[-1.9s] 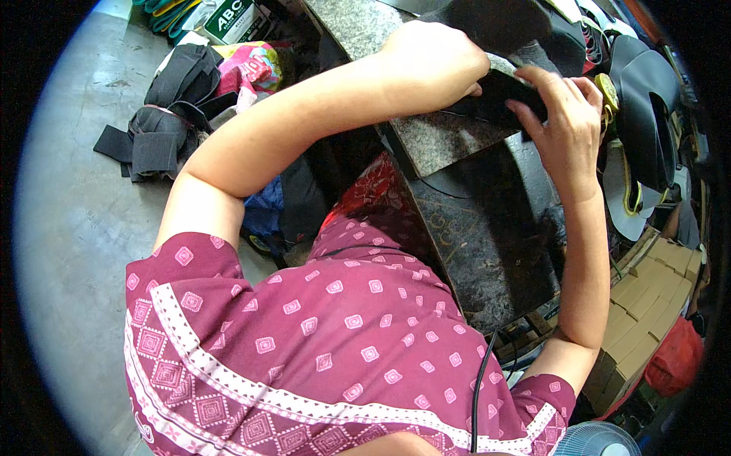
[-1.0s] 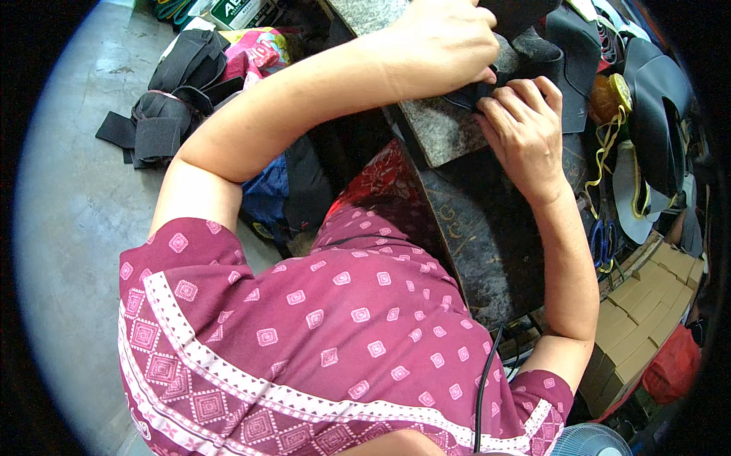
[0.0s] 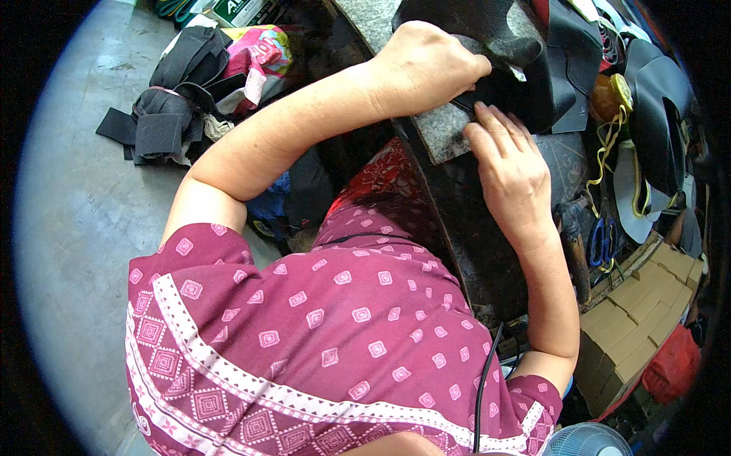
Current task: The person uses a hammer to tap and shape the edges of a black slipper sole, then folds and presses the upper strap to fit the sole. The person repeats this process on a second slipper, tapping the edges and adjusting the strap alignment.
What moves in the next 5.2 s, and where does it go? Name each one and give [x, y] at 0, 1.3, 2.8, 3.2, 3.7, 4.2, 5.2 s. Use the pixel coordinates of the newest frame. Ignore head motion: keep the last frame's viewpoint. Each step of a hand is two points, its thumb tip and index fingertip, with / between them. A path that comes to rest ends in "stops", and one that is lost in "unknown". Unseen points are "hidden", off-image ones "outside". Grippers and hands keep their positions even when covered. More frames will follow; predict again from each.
black leather shoe upper: [500, 57] [494, 62] [460, 60] [461, 57] [468, 54] [488, 86] [505, 116]
left hand: [473, 80]/[467, 66] [443, 71]/[433, 35] [416, 78]/[433, 39] [413, 74]/[431, 32] [439, 50]/[450, 37] outside/[479, 74] [481, 54]/[489, 17]
right hand: [483, 145]/[475, 122] [472, 134]/[473, 115] [463, 138]/[464, 120] [450, 139]/[443, 111] [464, 119]/[462, 82] [508, 165]/[504, 138] [564, 90]/[580, 34]

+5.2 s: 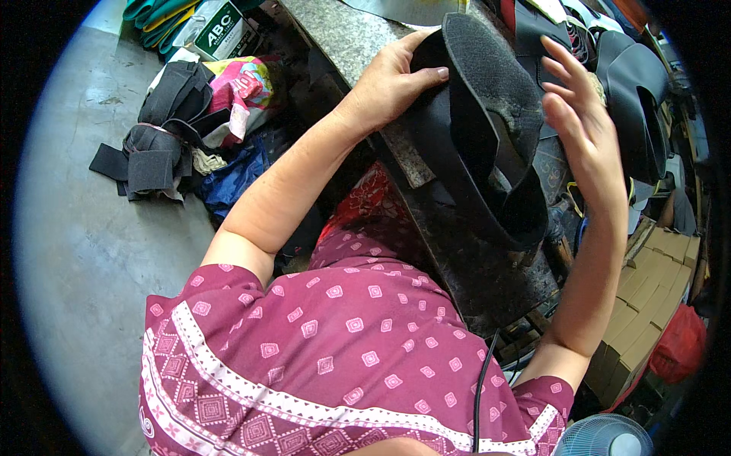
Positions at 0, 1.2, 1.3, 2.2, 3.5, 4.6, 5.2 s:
black leather shoe upper: [477, 131] [441, 117] [443, 117] [450, 80] [455, 97] [447, 66] [429, 57]
left hand: [449, 74]/[454, 35] [427, 51]/[427, 16] [431, 54]/[432, 18] outside [461, 180]/[458, 162] [447, 173]/[465, 149] [451, 153]/[466, 120]
right hand: [528, 101]/[542, 41] [485, 142]/[495, 122] [466, 145]/[478, 110] [475, 176]/[497, 178] [476, 183]/[484, 166] [485, 175]/[490, 164] [486, 146]/[483, 141]

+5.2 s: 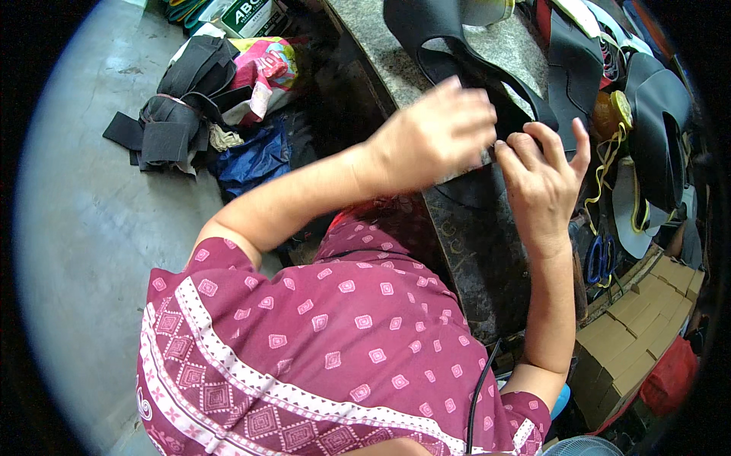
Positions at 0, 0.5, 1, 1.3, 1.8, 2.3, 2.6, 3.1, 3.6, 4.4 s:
black leather shoe upper: [463, 55] [461, 61] [448, 78] [441, 102] [437, 95] [439, 96] [439, 95] [437, 105] [440, 89] [474, 87]
left hand: [475, 154]/[493, 122] [442, 137]/[455, 94] [451, 138]/[463, 138] [424, 152]/[432, 148] [424, 152]/[431, 155] [430, 152]/[435, 150] [426, 154]/[439, 150] [424, 160]/[449, 146] [439, 148]/[447, 136] [470, 150]/[470, 132]
right hand: [511, 151]/[508, 146] [510, 155]/[507, 149] [502, 168]/[500, 146] [501, 176]/[502, 159] [453, 113]/[462, 103] [445, 118]/[454, 106] [470, 133]/[464, 110] [490, 184]/[484, 169] [488, 179]/[486, 157] [510, 142]/[510, 132]

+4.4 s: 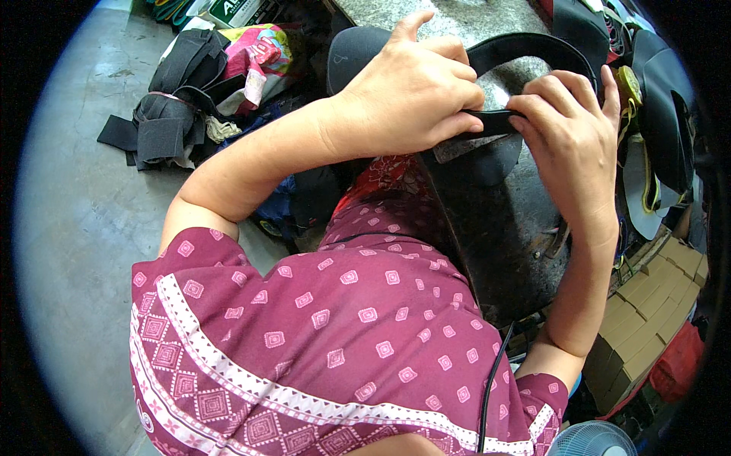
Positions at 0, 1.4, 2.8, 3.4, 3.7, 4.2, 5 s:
black leather shoe upper: [474, 59] [498, 111] [486, 124] [493, 123] [494, 123] [483, 140] [497, 144]
left hand: [474, 125]/[473, 106] [494, 137]/[496, 99] [499, 99]/[498, 99] [503, 65]/[497, 58] [495, 61]/[484, 46] [517, 131]/[479, 134] [526, 133]/[472, 130]
right hand: [516, 116]/[515, 105] [523, 131]/[540, 104] [540, 120]/[540, 121] [536, 133]/[526, 105] [537, 123]/[524, 99] [522, 125]/[510, 104] [526, 121]/[520, 105]

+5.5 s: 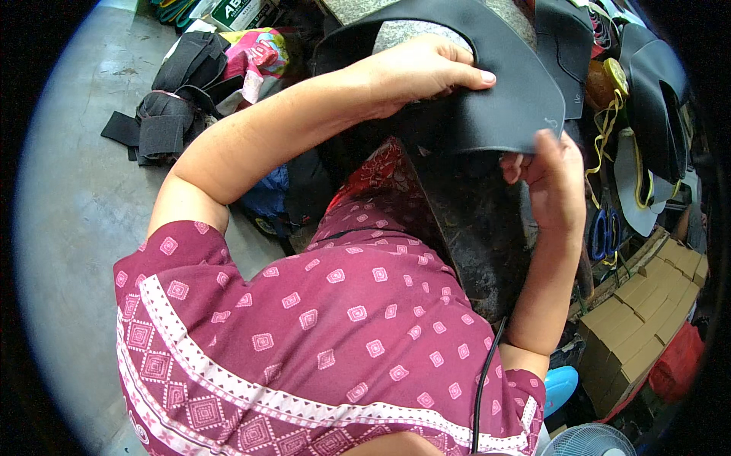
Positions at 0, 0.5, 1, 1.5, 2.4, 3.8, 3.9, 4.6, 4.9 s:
black leather shoe upper: [485, 97] [493, 100] [496, 100] [503, 100] [515, 86] [493, 77] [492, 78] [512, 96] [507, 104]
left hand: [500, 89]/[463, 99] [488, 134]/[451, 119] [502, 119]/[471, 125] [456, 142]/[472, 116] [484, 86]/[487, 57] [505, 96]/[490, 104] [507, 95]/[492, 104] [499, 114]/[482, 119] [449, 158]/[462, 126]
right hand: [537, 122]/[517, 116] [516, 120]/[520, 114] [517, 125]/[523, 120] [530, 123]/[526, 103] [514, 125]/[527, 94] [530, 118]/[529, 99] [526, 119]/[516, 98] [522, 124]/[522, 103] [561, 109]/[595, 96]

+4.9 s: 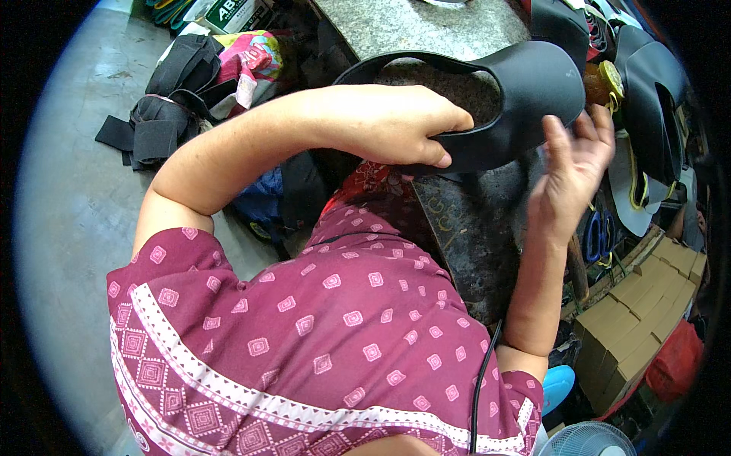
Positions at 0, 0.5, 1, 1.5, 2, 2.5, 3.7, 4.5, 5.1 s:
black leather shoe upper: [503, 108] [476, 104] [512, 64] [503, 70] [487, 107] [479, 60] [479, 63] [476, 58] [472, 57]
left hand: [443, 163]/[457, 131] [418, 119]/[422, 101] [482, 93]/[484, 64] [474, 81]/[481, 58] [489, 216]/[526, 132] [452, 143]/[449, 69] [467, 163]/[478, 94] [429, 128]/[430, 87] [396, 81]/[395, 79]
right hand: [557, 113]/[591, 100] [503, 134]/[503, 119] [512, 126]/[504, 109] [507, 124]/[494, 104] [510, 123]/[507, 112] [504, 120]/[491, 101] [494, 118]/[486, 111] [478, 113]/[458, 85] [460, 105]/[451, 82]

